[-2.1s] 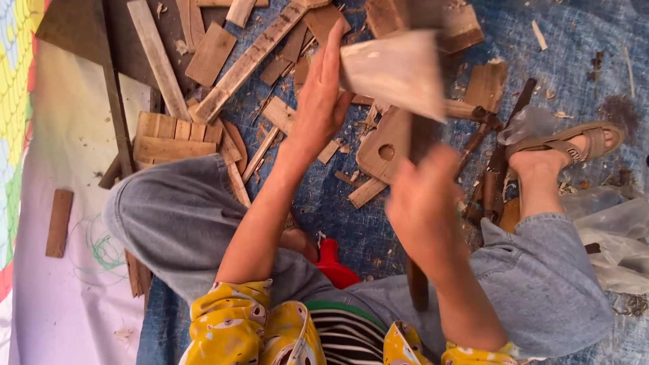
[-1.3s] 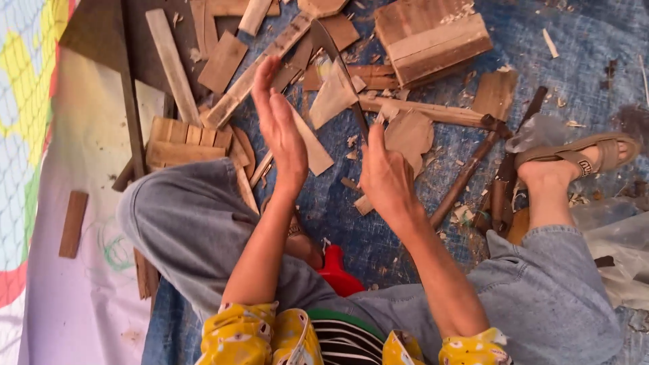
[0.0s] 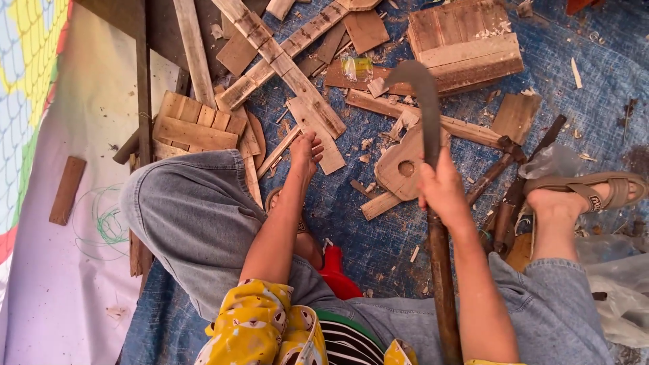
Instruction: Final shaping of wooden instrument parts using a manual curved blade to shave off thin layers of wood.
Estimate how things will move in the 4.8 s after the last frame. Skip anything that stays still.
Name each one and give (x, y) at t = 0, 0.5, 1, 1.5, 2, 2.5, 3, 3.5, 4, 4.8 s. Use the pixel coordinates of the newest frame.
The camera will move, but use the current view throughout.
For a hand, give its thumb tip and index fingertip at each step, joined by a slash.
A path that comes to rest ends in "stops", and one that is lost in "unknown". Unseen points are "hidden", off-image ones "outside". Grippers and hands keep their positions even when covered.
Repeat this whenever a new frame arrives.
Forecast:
curved blade with long wooden handle: (434, 188) (475, 244) (461, 250) (460, 250) (454, 248) (437, 239) (458, 225) (454, 167) (381, 172) (365, 180)
wooden plank with dark marks and tapered end: (276, 59) (276, 59) (276, 59) (282, 65) (351, 72) (356, 111) (344, 141) (346, 102) (339, 96) (361, 106)
left hand: (313, 133)/(312, 132) (310, 132)/(308, 131) (305, 106)/(294, 107) (316, 95)/(313, 95) (369, 131)/(369, 121) (378, 120)/(378, 109) (304, 79)/(319, 61) (296, 61)/(318, 55) (299, 75)/(306, 88) (326, 81)/(324, 85)
right hand: (423, 164)/(422, 155) (474, 217)/(476, 214) (467, 225)/(462, 229) (472, 225)/(460, 228) (466, 219)/(483, 223) (454, 219)/(444, 222) (468, 206)/(473, 211) (452, 152)/(452, 145) (375, 167)/(371, 156) (359, 167)/(360, 159)

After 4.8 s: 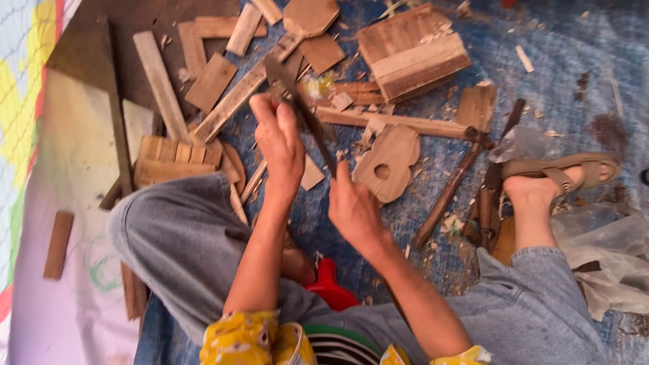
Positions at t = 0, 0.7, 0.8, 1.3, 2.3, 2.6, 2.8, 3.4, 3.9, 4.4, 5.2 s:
curved blade with long wooden handle: (343, 188) (395, 179) (428, 199) (450, 194) (379, 179) (361, 173) (359, 176) (354, 170) (358, 187) (398, 188) (443, 223)
wooden plank with dark marks and tapered end: (299, 114) (309, 111) (311, 116) (324, 104) (330, 109) (327, 103) (324, 106) (315, 102) (307, 98) (282, 104) (335, 135)
left hand: (284, 98)/(285, 103) (291, 102)/(296, 100) (295, 101)/(298, 98) (309, 95)/(309, 89) (317, 99)/(317, 87) (312, 101)/(311, 85) (319, 93)/(320, 76) (338, 105)/(319, 68) (325, 111)/(306, 87) (300, 117)/(292, 105) (334, 136)/(350, 123)
right hand: (335, 175)/(335, 168) (377, 181)/(389, 162) (380, 186)/(384, 169) (411, 185)/(446, 153) (375, 177)/(379, 165) (362, 173)/(359, 177) (357, 173)/(357, 166) (352, 168)/(359, 144) (356, 186)/(357, 170) (390, 160)/(392, 156) (439, 211)/(462, 207)

